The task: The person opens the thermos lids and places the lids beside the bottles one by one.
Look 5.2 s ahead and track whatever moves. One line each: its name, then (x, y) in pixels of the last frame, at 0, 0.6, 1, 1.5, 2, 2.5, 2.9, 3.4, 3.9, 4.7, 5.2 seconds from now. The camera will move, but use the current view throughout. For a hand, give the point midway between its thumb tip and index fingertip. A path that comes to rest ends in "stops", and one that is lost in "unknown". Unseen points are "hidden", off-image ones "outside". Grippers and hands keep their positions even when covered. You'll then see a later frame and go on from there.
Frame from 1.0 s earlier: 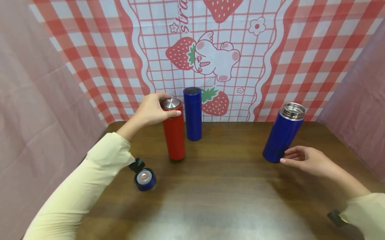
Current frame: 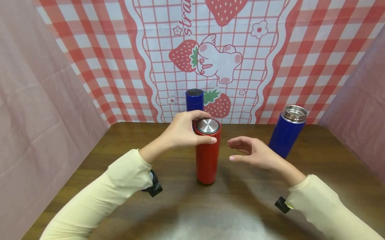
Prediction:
red thermos bottle: (207, 161) (215, 166) stops
red lid with steel top: (208, 129) (218, 137) (218, 133) stops
left hand: (216, 128) (225, 135) (225, 133) (225, 132) (228, 133) (228, 133) (227, 133) (221, 132) (223, 132) (223, 133) (223, 130)
right hand: (232, 150) (220, 153) (219, 150) stops

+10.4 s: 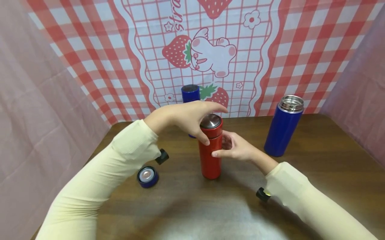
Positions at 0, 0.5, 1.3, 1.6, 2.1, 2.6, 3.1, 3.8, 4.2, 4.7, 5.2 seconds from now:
left hand: (222, 127) (216, 127) (217, 125) (216, 125) (220, 125) (217, 127) (217, 126) (215, 126) (215, 123) (212, 126) (211, 126)

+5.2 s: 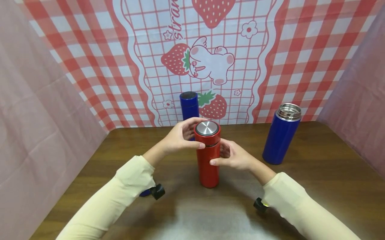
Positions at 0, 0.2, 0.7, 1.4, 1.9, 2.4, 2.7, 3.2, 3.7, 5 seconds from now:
red thermos bottle: (209, 165) (209, 165) (209, 165) (208, 165) (208, 165) (209, 165) (214, 165) (238, 154) (247, 145) (246, 136)
red lid with steel top: (208, 131) (208, 132) (208, 132) (206, 131) (208, 129) (194, 121) (175, 123) (164, 145) (154, 153) (147, 159)
left hand: (209, 132) (209, 132) (209, 132) (209, 131) (209, 128) (196, 118) (179, 122) (169, 145) (160, 152) (155, 159)
right hand: (211, 153) (211, 153) (211, 152) (211, 152) (211, 152) (212, 153) (217, 152) (240, 140) (248, 133) (249, 124)

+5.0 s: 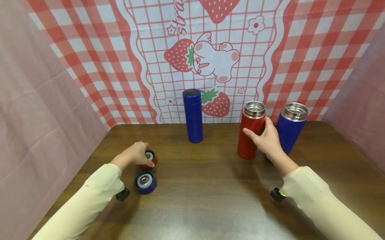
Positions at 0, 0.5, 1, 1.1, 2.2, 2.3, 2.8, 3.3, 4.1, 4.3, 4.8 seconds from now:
slim blue thermos with black-topped lid: (194, 116) (194, 116) (194, 116) (194, 116) (194, 117) (194, 116) (195, 120) (200, 133) (204, 153) (207, 155) (207, 157)
left hand: (156, 158) (169, 138) (188, 102) (190, 97) (196, 92) (196, 92) (198, 95) (204, 106) (209, 126) (210, 129) (211, 132)
right hand: (254, 123) (256, 122) (257, 122) (257, 122) (259, 133) (259, 135) (259, 144) (249, 149) (218, 145) (211, 145) (209, 149)

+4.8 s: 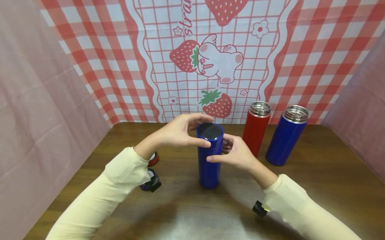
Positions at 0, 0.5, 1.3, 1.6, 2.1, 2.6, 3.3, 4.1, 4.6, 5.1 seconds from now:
right hand: (212, 148) (212, 149) (214, 157) stops

